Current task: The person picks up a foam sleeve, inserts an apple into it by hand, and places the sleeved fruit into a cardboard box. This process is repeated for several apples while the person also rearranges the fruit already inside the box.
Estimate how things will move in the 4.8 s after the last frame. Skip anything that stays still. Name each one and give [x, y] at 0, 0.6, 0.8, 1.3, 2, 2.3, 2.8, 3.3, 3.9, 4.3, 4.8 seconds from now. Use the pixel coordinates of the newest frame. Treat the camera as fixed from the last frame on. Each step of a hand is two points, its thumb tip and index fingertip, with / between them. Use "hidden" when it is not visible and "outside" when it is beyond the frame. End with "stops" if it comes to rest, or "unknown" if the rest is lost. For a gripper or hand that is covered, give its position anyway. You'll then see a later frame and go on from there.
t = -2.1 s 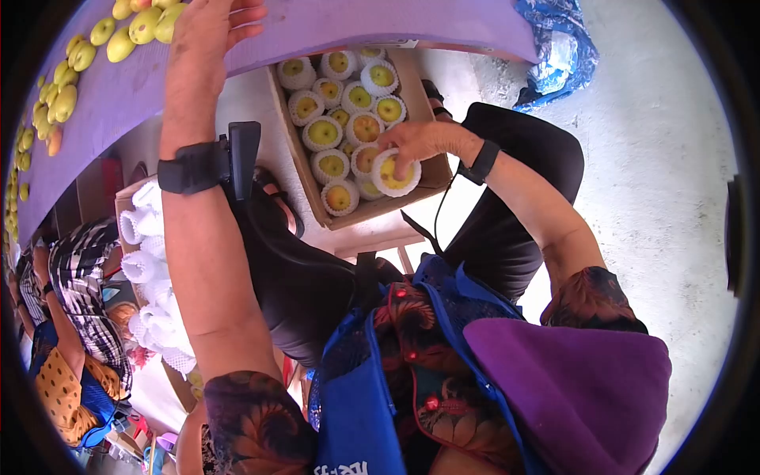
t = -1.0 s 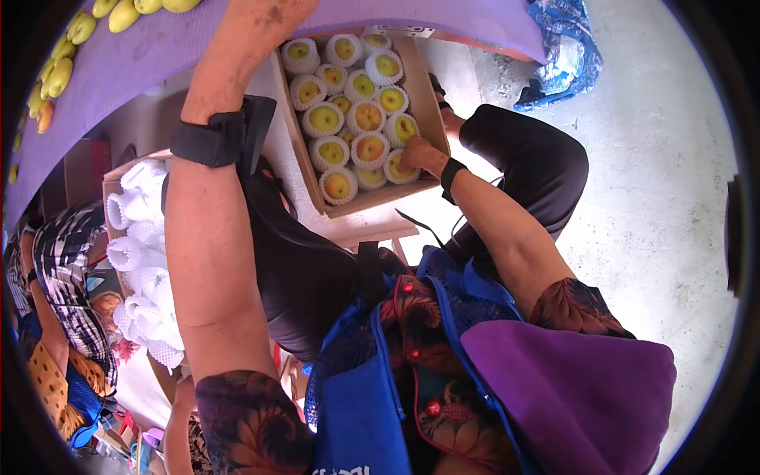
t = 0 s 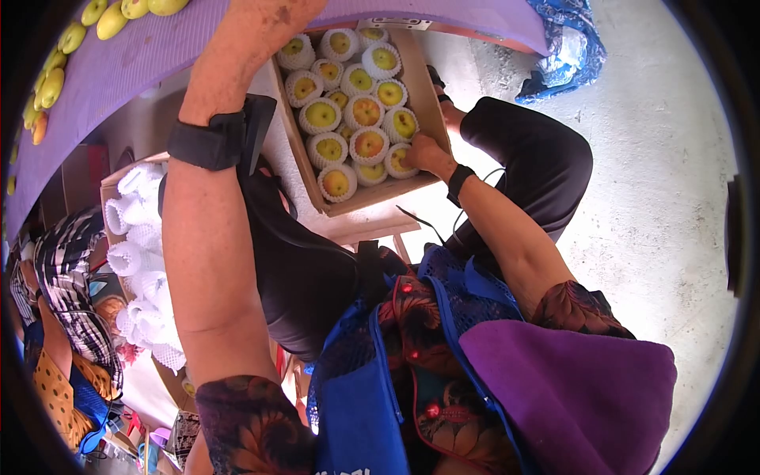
left hand: outside outside outside [320, 7]/[310, 15] [441, 143]/[426, 134] [388, 144]/[389, 137] [365, 154]/[366, 149] [387, 136]/[381, 136] [406, 159]/[394, 168] [406, 163]/[398, 169] [397, 164]/[397, 169]
right hand: [402, 170]/[414, 150] [394, 171]/[388, 163] [400, 168]/[397, 162] [401, 167]/[394, 167] [428, 102]/[417, 94] [478, 89]/[462, 77] [527, 75]/[511, 59] outside outside outside outside

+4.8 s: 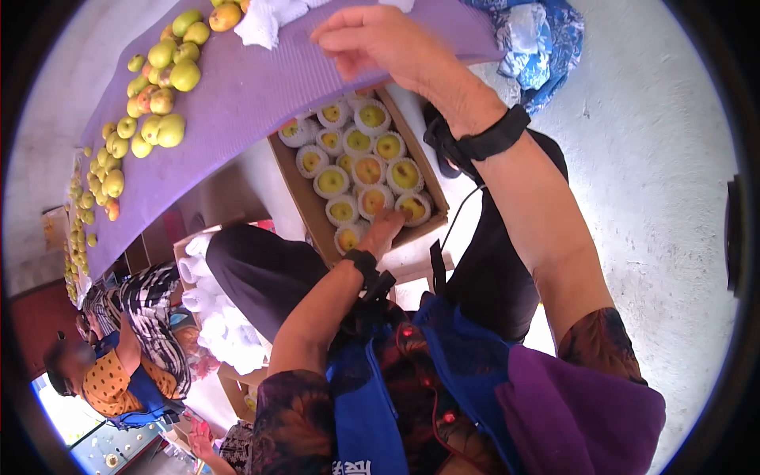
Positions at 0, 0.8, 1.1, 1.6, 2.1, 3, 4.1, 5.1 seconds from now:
white foam net sleeve: [258, 30] [258, 30] [258, 30] [260, 30] [258, 34] [251, 74] [260, 101] [251, 109]
left hand: [405, 214]/[409, 218] [256, 91]/[262, 85] [249, 46]/[217, 36] [249, 43]/[240, 16] [243, 47]/[246, 48] [229, 102]/[261, 100] [221, 116]/[223, 113] [232, 139]/[206, 118]
right hand: [322, 41]/[316, 46] [308, 73]/[306, 74] [303, 82]/[301, 83] [296, 86]/[295, 87] [289, 74]/[282, 50] [272, 95]/[268, 58] [294, 80]/[291, 68] [282, 102]/[266, 80]

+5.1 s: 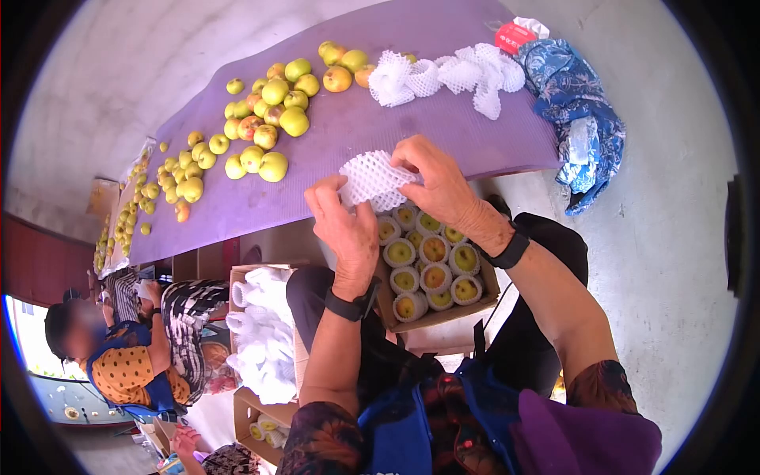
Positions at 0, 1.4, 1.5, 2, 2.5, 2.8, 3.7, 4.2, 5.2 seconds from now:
white foam net sleeve: [376, 180] [390, 206] [393, 204] [395, 194] [397, 196] [399, 186] [401, 166] [385, 171] [391, 185]
green apple: [272, 166] [272, 166] [272, 166] [272, 166] [275, 164] [312, 166] [404, 200] [391, 188] [391, 185]
left hand: [354, 200]/[339, 176] [376, 197]/[380, 205] [373, 195]/[380, 205] [273, 172]/[239, 171] [287, 161]/[260, 162] [318, 166]/[308, 151] [386, 175]/[396, 183] [368, 168]/[380, 180] [357, 184]/[359, 185]
right hand: [404, 184]/[399, 163] [400, 188]/[408, 186] [399, 189]/[406, 187] [408, 173]/[411, 168] [409, 176]/[413, 171] [414, 169]/[419, 161] [409, 164]/[409, 153] [395, 202]/[392, 160] [392, 187]/[390, 159]

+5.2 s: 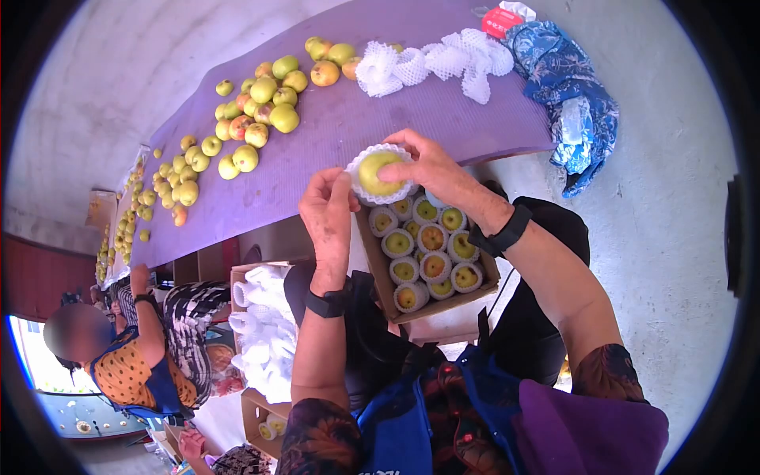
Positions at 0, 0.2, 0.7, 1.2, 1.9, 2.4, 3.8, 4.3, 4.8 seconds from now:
white foam net sleeve: [381, 173] [383, 172] [375, 176] [399, 153] [384, 166] [378, 159] [370, 168] [351, 167] [361, 178]
green apple: [381, 173] [383, 172] [377, 177] [405, 152] [379, 164] [372, 159] [366, 168] [343, 168] [353, 179]
left hand: [347, 175]/[350, 176] [352, 180]/[352, 177] [364, 176]/[366, 163] [385, 160]/[387, 144] [379, 160]/[373, 141] [368, 152]/[366, 138] [361, 155]/[371, 144] [311, 154]/[354, 138] [340, 153]/[367, 144]
right hand: [382, 175]/[379, 148] [382, 171]/[380, 145] [388, 182]/[377, 142] [399, 166]/[393, 126] [388, 174]/[391, 138] [397, 150]/[395, 138] [374, 198]/[355, 140] [347, 198]/[335, 137] [358, 219]/[333, 155]

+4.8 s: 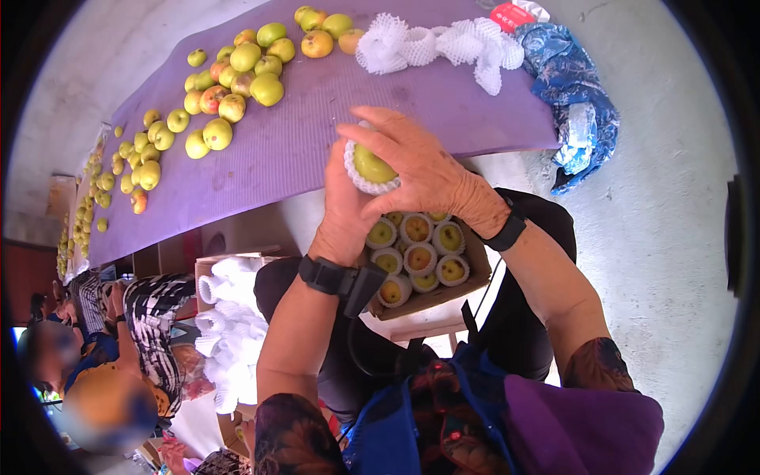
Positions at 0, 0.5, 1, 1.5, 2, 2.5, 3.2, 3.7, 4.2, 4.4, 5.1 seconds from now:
white foam net sleeve: [373, 162] [368, 165] [359, 164] [360, 160] [353, 149] [364, 162] [363, 161] [384, 224] [424, 264] [425, 279] [420, 271]
green apple: [374, 162] [370, 164] [365, 158] [365, 158] [357, 145] [371, 160] [373, 157] [390, 219] [425, 262] [425, 278] [420, 268]
left hand: [346, 131]/[379, 122] [339, 137]/[369, 129] [313, 143]/[360, 129] [328, 145]/[361, 137] [340, 137]/[360, 126] [328, 129]/[371, 129] [299, 119]/[349, 127] [275, 123]/[312, 130] [273, 122]/[305, 126] [281, 121]/[311, 121] [292, 127]/[313, 130]
right hand: [367, 210]/[347, 131] [364, 183]/[348, 146] [349, 168]/[345, 136] [344, 172]/[343, 143] [342, 173]/[341, 117] [375, 169]/[363, 129] [377, 162]/[358, 144] [396, 227]/[373, 202] [424, 263]/[418, 248] [424, 282]/[426, 267] [420, 269]/[430, 256]

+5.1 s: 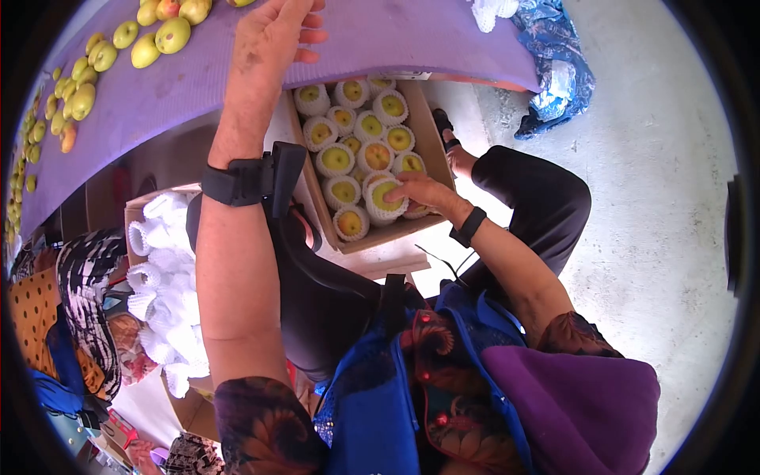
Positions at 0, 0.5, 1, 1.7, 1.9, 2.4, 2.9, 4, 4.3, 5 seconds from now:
white foam net sleeve: [386, 198] [370, 116] [362, 114] [349, 109] stops
green apple: [386, 196] [370, 116] [363, 114] [349, 109] stops
left hand: outside/[317, 6] outside/[331, 9] [348, 18]/[344, 24] [361, 30]/[351, 33] [348, 20]/[337, 24] [349, 27]/[337, 29] [342, 26]/[332, 28] [331, 27]/[323, 27] [322, 29]/[315, 29] [334, 28]/[325, 27]
right hand: [388, 195]/[395, 184] [368, 116]/[370, 118] [360, 111]/[370, 116] [348, 108]/[351, 112] [340, 110]/[350, 111] [336, 108]/[353, 109] [335, 112]/[357, 109] [342, 121]/[366, 105] [350, 144]/[352, 134] [369, 4]/outside

